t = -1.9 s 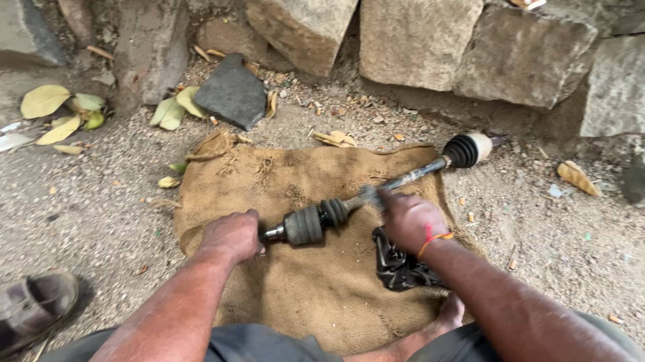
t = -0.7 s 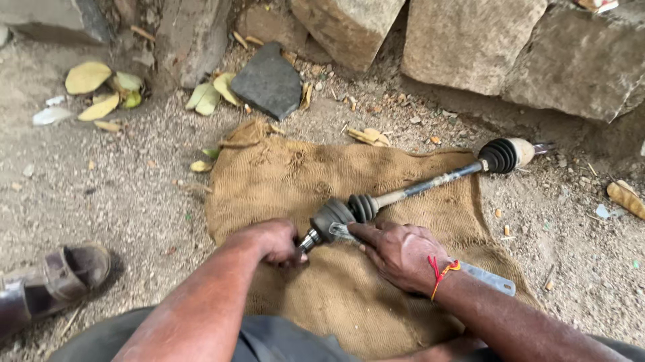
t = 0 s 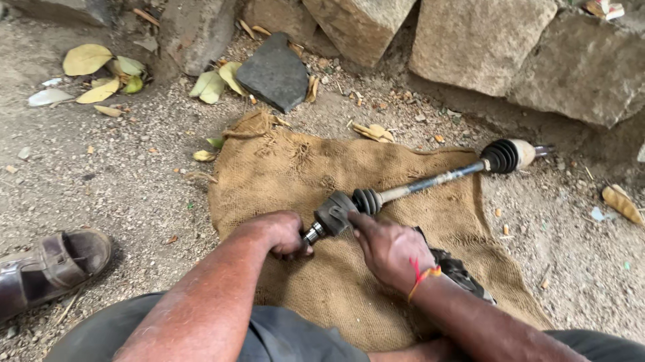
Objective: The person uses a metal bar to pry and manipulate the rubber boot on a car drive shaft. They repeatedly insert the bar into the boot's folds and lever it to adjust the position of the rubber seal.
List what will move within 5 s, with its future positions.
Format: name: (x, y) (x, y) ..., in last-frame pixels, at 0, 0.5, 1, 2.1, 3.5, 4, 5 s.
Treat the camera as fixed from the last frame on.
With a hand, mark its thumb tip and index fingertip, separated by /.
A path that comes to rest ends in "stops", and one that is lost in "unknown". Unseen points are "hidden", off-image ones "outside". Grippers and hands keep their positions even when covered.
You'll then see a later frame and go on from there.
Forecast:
car drive shaft with rubber boots: (421, 185) (426, 184) (424, 181) (431, 181) (415, 180) (428, 173) (430, 171)
flat metal bar: (408, 256) (423, 256) (432, 246) (445, 217) (514, 255) (514, 255) (442, 212)
dark striped rag: (453, 270) (453, 270) (453, 270) (375, 254) (317, 178) (353, 187) (328, 173)
left hand: (314, 252)/(296, 254) (316, 249)/(293, 250) (315, 237)/(292, 237) (386, 242)/(378, 226) (309, 181)/(307, 188) (334, 210)/(323, 167) (317, 191)/(293, 152)
right hand: (355, 230)/(351, 213) (367, 234)/(364, 218) (380, 209)/(378, 198) (379, 230)/(370, 234) (463, 191)/(463, 177) (456, 187)/(460, 174) (448, 216)/(451, 209)

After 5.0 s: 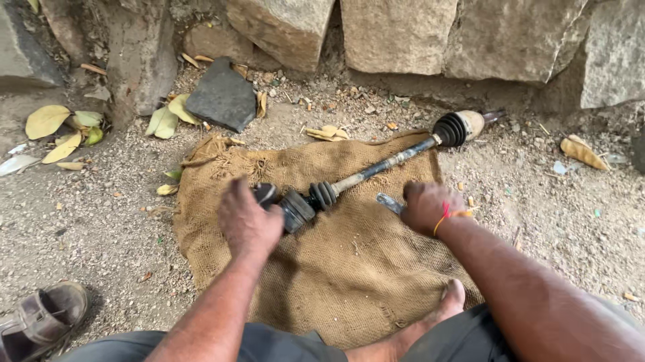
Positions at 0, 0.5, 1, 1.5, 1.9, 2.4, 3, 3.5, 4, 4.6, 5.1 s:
car drive shaft with rubber boots: (378, 168) (377, 167) (384, 187) (379, 183) (387, 184) (375, 176) stops
flat metal bar: (395, 206) (392, 203) (443, 223) (443, 223) (443, 223) (443, 223) (428, 198) (389, 203) (354, 200) (422, 161) (431, 154)
left hand: (275, 210)/(243, 178) (304, 238)/(278, 206) (306, 262)/(297, 224) (298, 262)/(287, 221) (301, 254)/(295, 228) (288, 230)/(280, 211) (288, 218)/(280, 204) (288, 216)/(281, 203) (289, 213)/(278, 199) (287, 217)/(281, 209) (287, 219)/(281, 206)
right hand: (403, 209)/(407, 200) (399, 211)/(405, 205) (426, 174)/(431, 155) outside (581, 330)/(592, 337) (433, 206)/(434, 195) (402, 171)/(399, 144) (376, 198)/(366, 183) (366, 206)/(351, 180) (430, 180)/(425, 153) (437, 166)/(432, 147)

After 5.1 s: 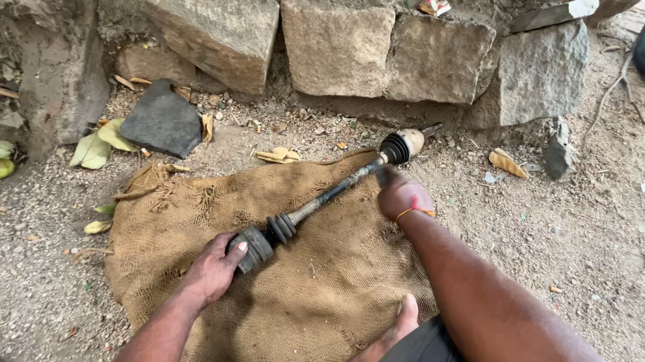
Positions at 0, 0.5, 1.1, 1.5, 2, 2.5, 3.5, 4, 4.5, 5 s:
car drive shaft with rubber boots: (328, 195) (327, 200) (330, 200) (327, 208) (323, 205) (326, 199) (326, 200) (323, 203) (320, 192) (319, 189)
flat metal bar: (383, 176) (378, 171) (362, 180) (326, 208) (379, 242) (281, 251) (270, 286) (303, 340) (325, 298) (325, 283)
dark striped rag: hidden hidden hidden hidden hidden hidden (231, 304) (230, 306) (226, 280) (229, 274)
left hand: (242, 249)/(234, 234) (243, 256)/(234, 239) (252, 265)/(235, 240) (257, 285)/(236, 236) (261, 283)/(238, 245) (260, 262)/(246, 236) (263, 277)/(253, 250) (269, 282)/(251, 256) (250, 260)/(232, 232) (234, 228)/(224, 224)
right hand: (389, 185)/(382, 167) (383, 181)/(378, 167) (375, 193)/(360, 180) (342, 217)/(322, 200) (340, 219)/(323, 218) (304, 265)/(295, 240) (269, 293)/(274, 268) (277, 259)/(277, 247) (329, 207)/(326, 196) (326, 215)/(320, 202)

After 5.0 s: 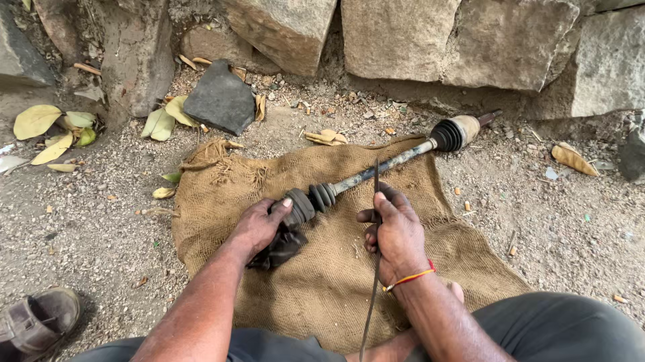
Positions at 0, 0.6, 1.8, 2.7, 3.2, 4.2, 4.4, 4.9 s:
car drive shaft with rubber boots: (371, 173) (371, 181) (372, 182) (371, 185) (371, 184) (377, 161) stops
flat metal bar: (377, 263) (370, 256) (371, 271) (370, 272) (369, 256) (369, 239) stops
dark striped rag: (279, 248) (262, 261) (289, 239) (249, 189) (282, 250) (282, 212) (274, 214) (289, 221)
left hand: (286, 205)/(276, 201) (284, 206)/(268, 227) (289, 242)/(283, 201) (244, 170)/(242, 166) (269, 237)/(272, 212) (263, 203)/(265, 221) (257, 210)/(259, 215) (274, 236)/(275, 226)
right hand: (381, 197)/(374, 185) (370, 192)/(364, 181) (364, 187)/(363, 173) (362, 187)/(362, 173) (358, 188)/(358, 173) (357, 188)/(355, 173) (357, 187)/(356, 172) (352, 189)/(352, 174)

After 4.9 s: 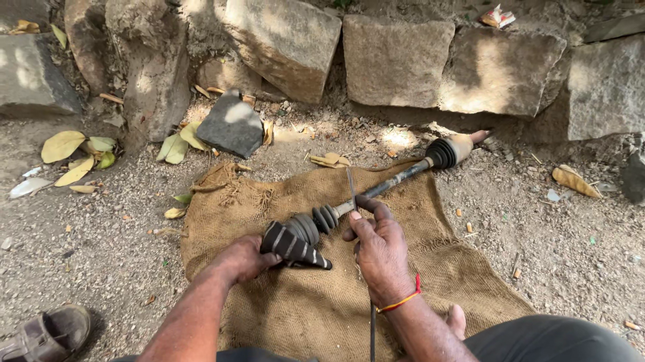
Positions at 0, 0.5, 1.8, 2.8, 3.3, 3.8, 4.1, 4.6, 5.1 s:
car drive shaft with rubber boots: (376, 191) (374, 190) (376, 191) (340, 217) (335, 235) (339, 237) (339, 238) (338, 233) (337, 228)
flat metal bar: (367, 266) (367, 267) hidden (375, 251) (380, 306) (382, 289) (353, 295) (360, 292) (347, 287)
dark striped rag: (292, 246) (293, 240) (293, 216) (244, 221) (238, 228) (244, 228) (243, 228) (240, 225) (238, 213)
left hand: (277, 261)/(279, 251) (274, 247)/(276, 253) (296, 265)/(285, 209) (241, 247)/(231, 215) (228, 259)/(223, 226) (237, 264)/(229, 218) (237, 265)/(229, 222) (246, 258)/(229, 214) (243, 245)/(232, 219)
right hand: (352, 216)/(353, 200) (354, 216)/(354, 200) (414, 193)/(409, 196) (386, 204)/(386, 208) (393, 222)/(378, 240) (380, 254)/(409, 221) (340, 260)/(347, 222) (349, 250)/(362, 218) (330, 252)/(336, 218)

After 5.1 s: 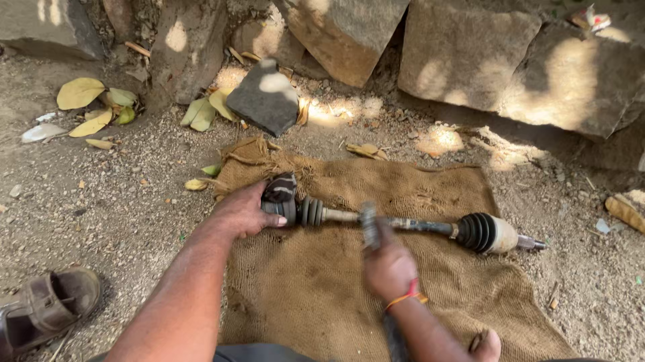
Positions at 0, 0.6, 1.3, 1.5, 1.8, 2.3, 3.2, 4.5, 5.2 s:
flat metal bar: (383, 282) (360, 236) (386, 220) (360, 231) (372, 224) (435, 245) (437, 242) (452, 236) (472, 231)
left hand: (285, 222)/(272, 193) (285, 196)/(271, 201) (268, 197)/(259, 210) (268, 198)/(257, 205) (268, 199)/(256, 207) (269, 196)/(258, 205) (269, 196)/(259, 202) (266, 202)/(251, 202) (268, 202)/(255, 203)
right hand: (370, 243)/(379, 209) (367, 255)/(367, 224) (394, 237)/(380, 211) (368, 251)/(359, 219) (391, 239)/(369, 217) (376, 233)/(363, 229) (378, 237)/(362, 229) (384, 232)/(372, 226) (393, 231)/(383, 218)

